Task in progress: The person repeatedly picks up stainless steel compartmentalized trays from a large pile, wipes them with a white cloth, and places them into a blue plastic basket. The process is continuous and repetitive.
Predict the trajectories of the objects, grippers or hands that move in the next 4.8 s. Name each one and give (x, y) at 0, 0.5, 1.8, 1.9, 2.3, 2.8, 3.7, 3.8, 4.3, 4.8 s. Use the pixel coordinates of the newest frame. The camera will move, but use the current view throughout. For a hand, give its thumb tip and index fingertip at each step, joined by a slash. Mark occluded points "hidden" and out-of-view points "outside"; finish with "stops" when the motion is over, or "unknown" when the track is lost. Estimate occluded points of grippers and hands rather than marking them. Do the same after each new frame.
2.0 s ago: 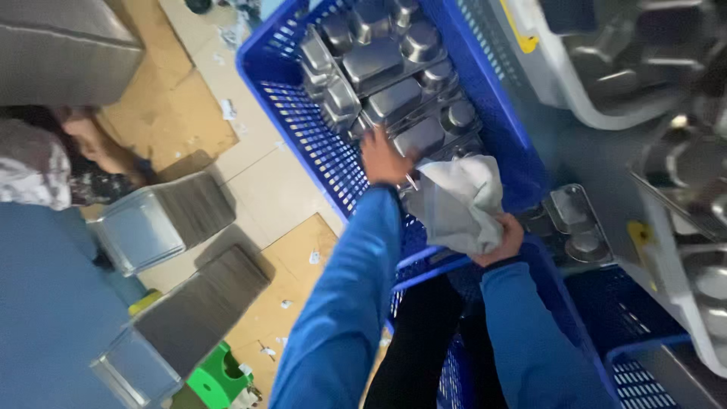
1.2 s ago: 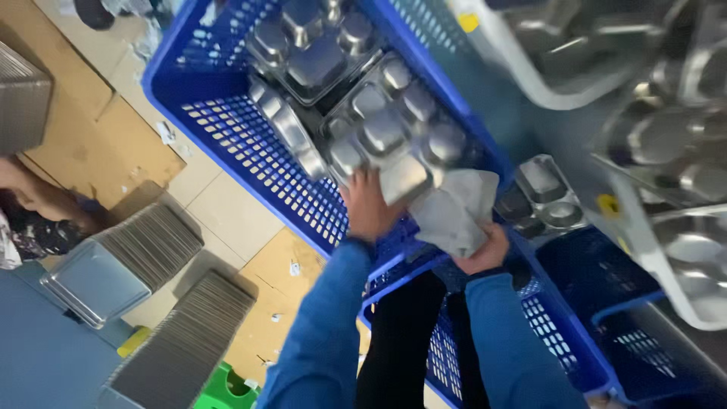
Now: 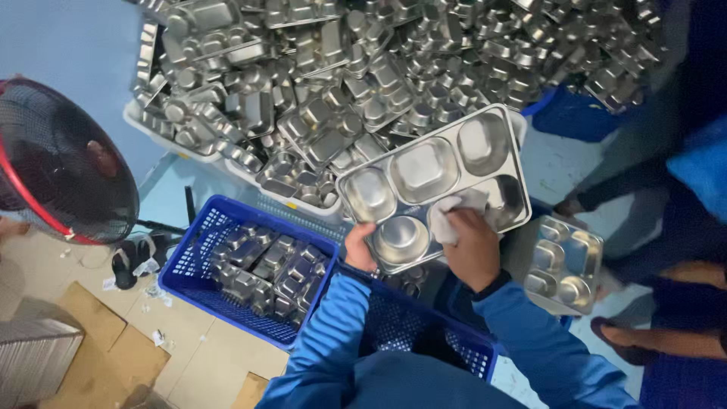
white cloth: (454, 214) (437, 221) (452, 179) (488, 178) (545, 178) (517, 197) (560, 239) (539, 250) (546, 305) (524, 261)
steel compartment tray: (434, 187) (482, 170) (475, 225) (455, 236) (446, 223) (437, 192) (517, 162) (534, 182) (549, 243) (554, 262)
left hand: (368, 224)/(376, 208) (391, 200)/(431, 195) (410, 245)/(422, 219) (402, 250)/(415, 219) (383, 236)/(392, 207) (382, 213)/(387, 193) (483, 203)/(483, 199) (503, 222)/(502, 214) (521, 265)/(491, 243) (519, 262)/(513, 241)
right hand: (446, 235)/(442, 215) (432, 246)/(434, 216) (451, 212)/(457, 169) (493, 210)/(494, 174) (537, 180)/(544, 155) (507, 199)/(513, 187) (521, 253)/(540, 232) (514, 254)/(520, 245) (553, 293)/(545, 291) (517, 274)/(535, 253)

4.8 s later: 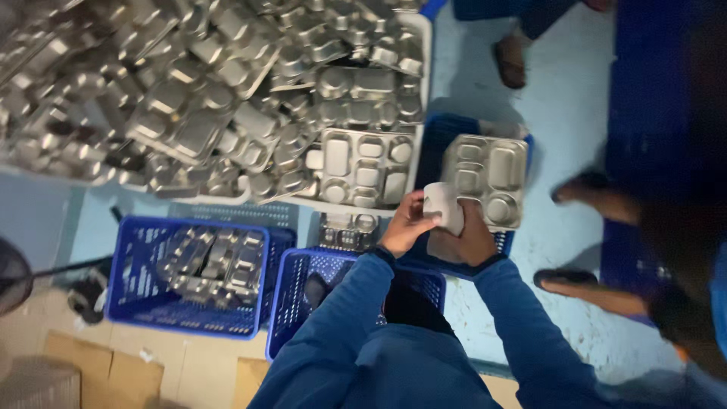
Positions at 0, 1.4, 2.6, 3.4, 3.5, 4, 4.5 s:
white cloth: (443, 216) (254, 238) (259, 201) (365, 188) (292, 215) (221, 236) (250, 293)
steel compartment tray: hidden (230, 230) (268, 265) (282, 241) (263, 229) (249, 232) (225, 208)
left hand: (436, 219)/(429, 194) (269, 240)/(269, 236) (178, 304)/(209, 267) (197, 283)/(232, 238) (217, 254)/(230, 200) (200, 303)/(213, 216) (170, 254)/(203, 226)
right hand: (437, 234)/(454, 202) (279, 227)/(276, 235) (278, 223)/(268, 211) (339, 198)/(338, 183) (287, 271)/(279, 261) (208, 265)/(208, 202) (279, 364)/(257, 355)

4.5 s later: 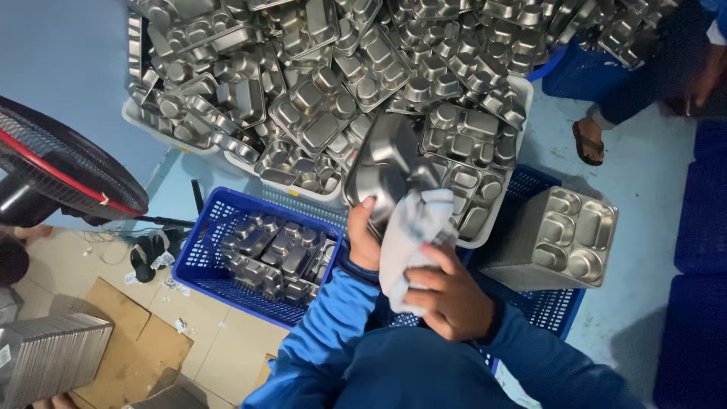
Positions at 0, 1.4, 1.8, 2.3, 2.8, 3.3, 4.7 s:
white cloth: (416, 244) (521, 158) (520, 159) (540, 179) (560, 199) (443, 169) (472, 223)
steel compartment tray: (392, 182) (435, 205) (457, 243) (473, 204) (463, 208) (469, 219) (440, 208)
left hand: (367, 198)/(389, 186) (378, 257)/(405, 207) (432, 332)/(474, 256) (445, 315)/(505, 270) (395, 233)/(417, 195) (408, 231)/(433, 202) (388, 227)/(403, 180)
right hand: (428, 306)/(413, 295) (548, 157)/(532, 128) (544, 161)/(519, 148) (509, 229)/(530, 198) (540, 196)/(554, 179) (431, 212)/(432, 154) (463, 244)/(466, 230)

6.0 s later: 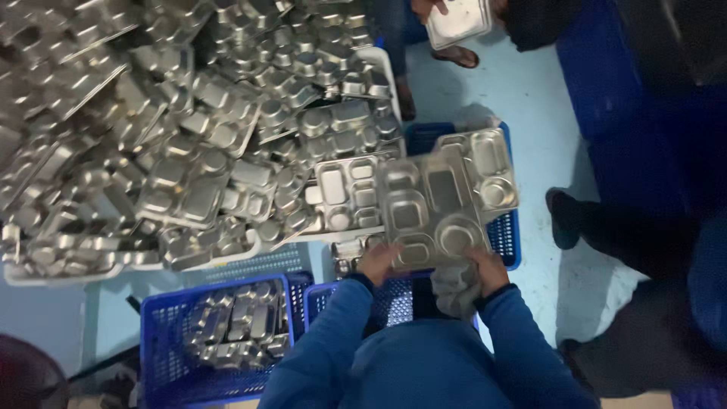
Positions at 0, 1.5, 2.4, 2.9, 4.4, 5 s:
white cloth: (457, 286) (390, 214) (403, 238) (383, 226) (387, 243) (370, 186)
steel compartment tray: (432, 211) (477, 179) stops
left hand: (401, 243)/(404, 239) (381, 222)/(382, 217) (376, 248)/(373, 228) (360, 233)/(350, 216) (368, 250)/(361, 221) (342, 194)/(346, 201)
right hand: (470, 247)/(466, 245) (430, 209)/(409, 189) (415, 224)/(405, 214) (431, 219)/(440, 201) (404, 203)/(401, 196) (414, 152)/(413, 140)

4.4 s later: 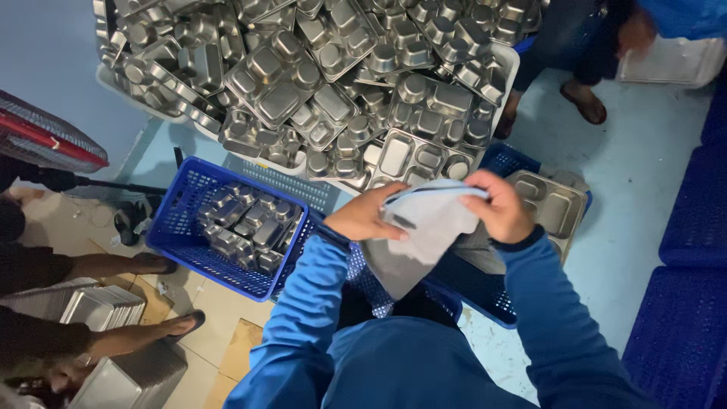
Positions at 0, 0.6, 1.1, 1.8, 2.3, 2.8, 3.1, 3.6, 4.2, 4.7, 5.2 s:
white cloth: (423, 229) (437, 169) (447, 184) (416, 203) (346, 201) (326, 217) (337, 215) (297, 154) (346, 184) (455, 183) (456, 121)
steel compartment tray: hidden hidden hidden hidden (246, 196) (266, 186) (263, 184) (245, 206) (249, 202) (310, 166) (343, 220)
left hand: (403, 226)/(411, 197) (406, 162)/(405, 170) (417, 173)/(418, 175) (405, 211)/(400, 208) (341, 227)/(327, 214) (289, 212)/(288, 217) (274, 208)/(272, 210) (270, 244)/(273, 229) (249, 236)/(249, 198) (227, 206)/(240, 157) (299, 220)/(307, 216)
right hand: (461, 202)/(462, 195) (501, 159)/(507, 147) (471, 188)/(464, 183) (449, 182)/(463, 178) (366, 200)/(352, 200) (332, 221)/(327, 221) (344, 221)/(339, 217) (291, 159)/(299, 158) (341, 193)/(338, 173) (489, 181)/(447, 154) (458, 152)/(491, 117)

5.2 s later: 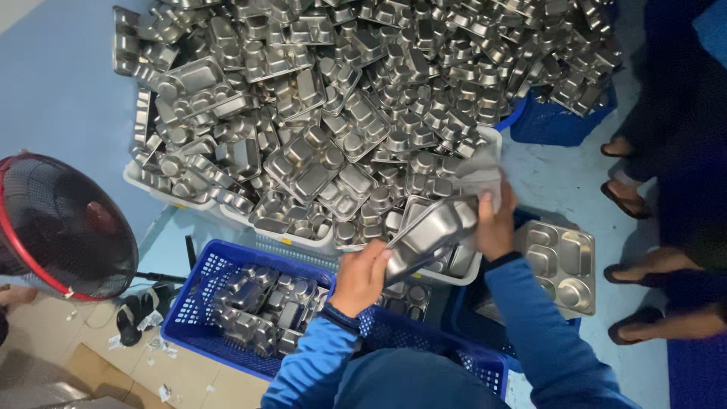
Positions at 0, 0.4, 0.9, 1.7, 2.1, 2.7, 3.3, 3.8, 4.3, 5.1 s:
white cloth: (482, 176) (471, 211) (507, 181) (479, 191) (444, 229) (517, 226) (507, 202) (487, 201) (469, 224) (540, 198)
steel compartment tray: (432, 236) (432, 218) (452, 242) (425, 249) (416, 216) (447, 217) (455, 242) (457, 228) (442, 223) (424, 224)
left hand: (380, 251)/(382, 251) (384, 232)/(389, 237) (421, 310)/(403, 301) (381, 269)/(409, 253) (427, 283)/(441, 244) (422, 305)/(438, 228) (399, 283)/(408, 224) (393, 275)/(395, 218) (384, 275)/(387, 218) (373, 271)/(380, 229)
right hand: (489, 195)/(504, 173) (462, 239)/(476, 230) (534, 158)/(492, 162) (502, 207)/(525, 177) (458, 240)/(440, 227) (487, 240)/(487, 225) (505, 230)/(500, 209) (476, 218)/(475, 192) (459, 233)/(451, 215) (546, 208)/(555, 194)

